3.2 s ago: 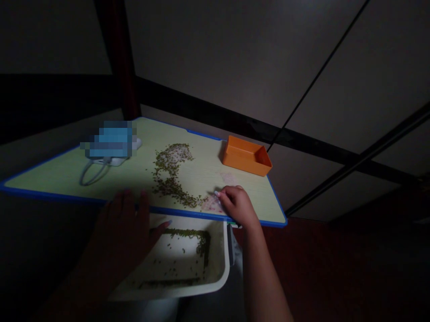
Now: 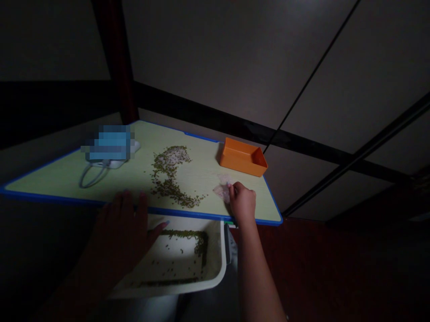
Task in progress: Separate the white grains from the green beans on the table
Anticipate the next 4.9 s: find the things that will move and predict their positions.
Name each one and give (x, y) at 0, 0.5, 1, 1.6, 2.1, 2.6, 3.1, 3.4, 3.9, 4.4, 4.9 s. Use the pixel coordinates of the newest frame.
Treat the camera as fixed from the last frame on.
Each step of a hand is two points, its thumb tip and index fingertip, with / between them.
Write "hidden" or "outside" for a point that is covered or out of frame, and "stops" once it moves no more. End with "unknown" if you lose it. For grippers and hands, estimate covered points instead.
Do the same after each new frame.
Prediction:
small translucent pink plastic scraper: (222, 191) (216, 189) (212, 197) (213, 193) (213, 192) (209, 194) (213, 197) (213, 198) (213, 200) (211, 200) (209, 197)
right hand: (230, 185)/(230, 192) (223, 184)/(225, 188) (218, 190)/(220, 197) (222, 188)/(223, 193) (220, 187)/(221, 194) (216, 187)/(219, 192) (220, 189)/(219, 197) (219, 190)/(218, 199) (217, 193)/(217, 202) (216, 193)/(217, 201) (215, 190)/(217, 197)

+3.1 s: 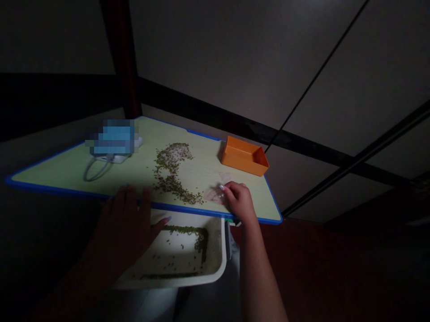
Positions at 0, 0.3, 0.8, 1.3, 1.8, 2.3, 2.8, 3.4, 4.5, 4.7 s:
right hand: (222, 187)/(220, 194) (220, 188)/(219, 197) (219, 190)/(218, 199) (217, 190)/(218, 199) (216, 188)/(218, 195) (217, 188)/(219, 197) (215, 188)/(216, 194) (213, 191)/(216, 198) stops

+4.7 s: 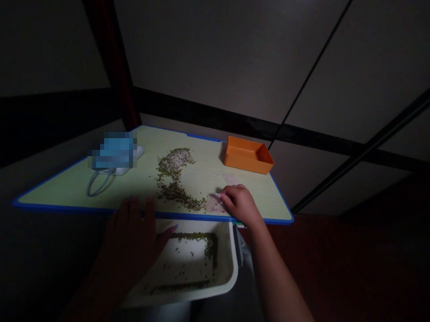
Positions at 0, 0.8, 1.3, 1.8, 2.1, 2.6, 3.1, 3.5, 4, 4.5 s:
small translucent pink plastic scraper: (214, 203) (214, 201) (222, 192) (220, 196) (219, 198) (218, 194) (215, 194) (213, 193) (217, 192) (218, 189)
right hand: (218, 195)/(221, 202) (218, 195)/(221, 201) (231, 185)/(232, 196) (226, 189)/(228, 198) (224, 190)/(227, 200) (225, 188)/(227, 194) (223, 188)/(226, 194) (219, 187)/(222, 192) (225, 187)/(227, 193) (226, 184)/(229, 190)

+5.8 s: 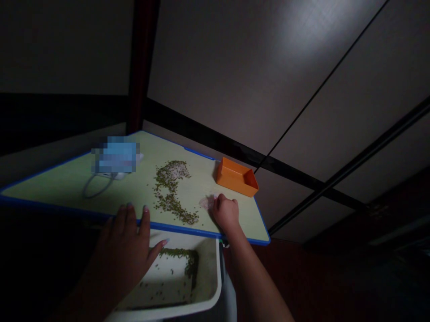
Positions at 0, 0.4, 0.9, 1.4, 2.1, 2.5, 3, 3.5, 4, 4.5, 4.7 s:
small translucent pink plastic scraper: (207, 202) (211, 191) (194, 215) (193, 210) (215, 204) (205, 207) (220, 214) (224, 205) (218, 209) (217, 211) (218, 220)
right hand: (215, 198)/(216, 202) (217, 187)/(220, 192) (202, 208)/(205, 212) (201, 206)/(206, 208) (223, 200)/(223, 206) (214, 201)/(214, 207) (229, 210)/(228, 219) (233, 201)/(233, 209) (224, 202)/(224, 209) (224, 206)/(223, 213) (222, 211)/(222, 219)

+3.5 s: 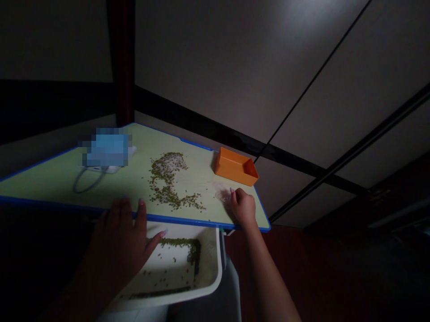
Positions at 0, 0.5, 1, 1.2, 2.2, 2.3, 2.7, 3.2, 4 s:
small translucent pink plastic scraper: (223, 195) (217, 199) (216, 202) (218, 210) (229, 203) (229, 203) (227, 204) (227, 204) (220, 201)
right hand: (232, 191)/(232, 199) (223, 193)/(224, 200) (222, 196)/(222, 203) (221, 201)/(222, 209) (236, 193)/(237, 205) (236, 193)/(237, 205) (235, 194)/(236, 206) (233, 195)/(235, 207) (230, 194)/(231, 206)

